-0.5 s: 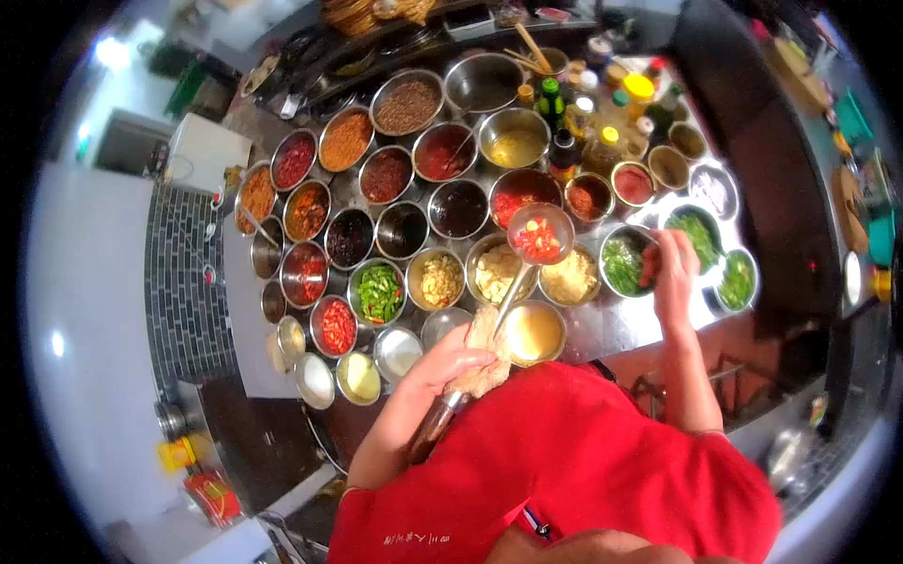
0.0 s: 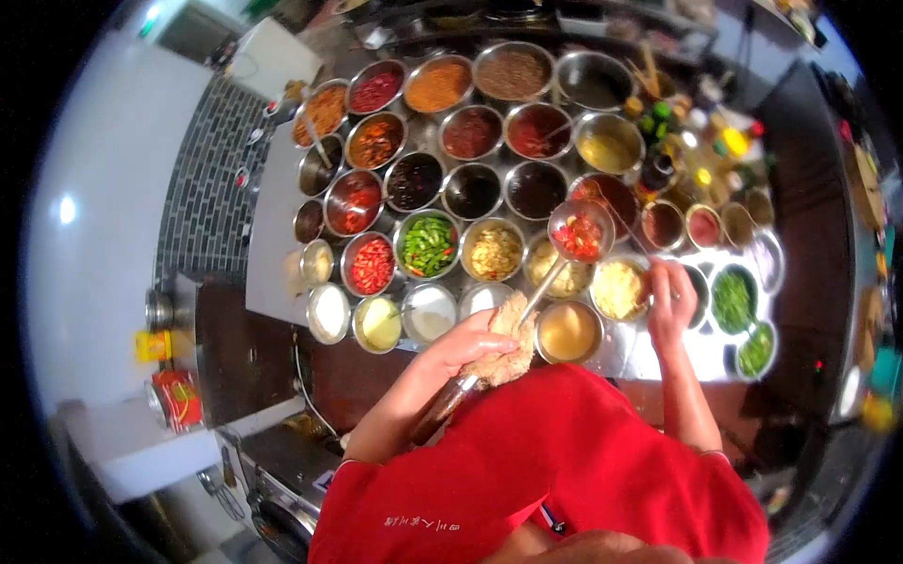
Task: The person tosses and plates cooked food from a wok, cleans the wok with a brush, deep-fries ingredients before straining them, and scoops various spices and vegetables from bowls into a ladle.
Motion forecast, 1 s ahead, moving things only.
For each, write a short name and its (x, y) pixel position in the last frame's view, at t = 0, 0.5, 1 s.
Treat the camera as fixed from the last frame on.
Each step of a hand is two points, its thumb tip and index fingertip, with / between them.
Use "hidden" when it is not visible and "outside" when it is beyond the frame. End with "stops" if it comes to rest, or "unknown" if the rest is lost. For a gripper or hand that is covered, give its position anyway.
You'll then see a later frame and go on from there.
long-handled metal ladle: (556, 271) (433, 246) (422, 235)
beige cloth: (506, 343) (416, 332) (405, 313)
left hand: (516, 343)/(524, 320) (422, 332)/(431, 311) (407, 310)/(418, 292)
right hand: (656, 268)/(650, 259) (473, 161)/(475, 157) (498, 141)/(496, 145)

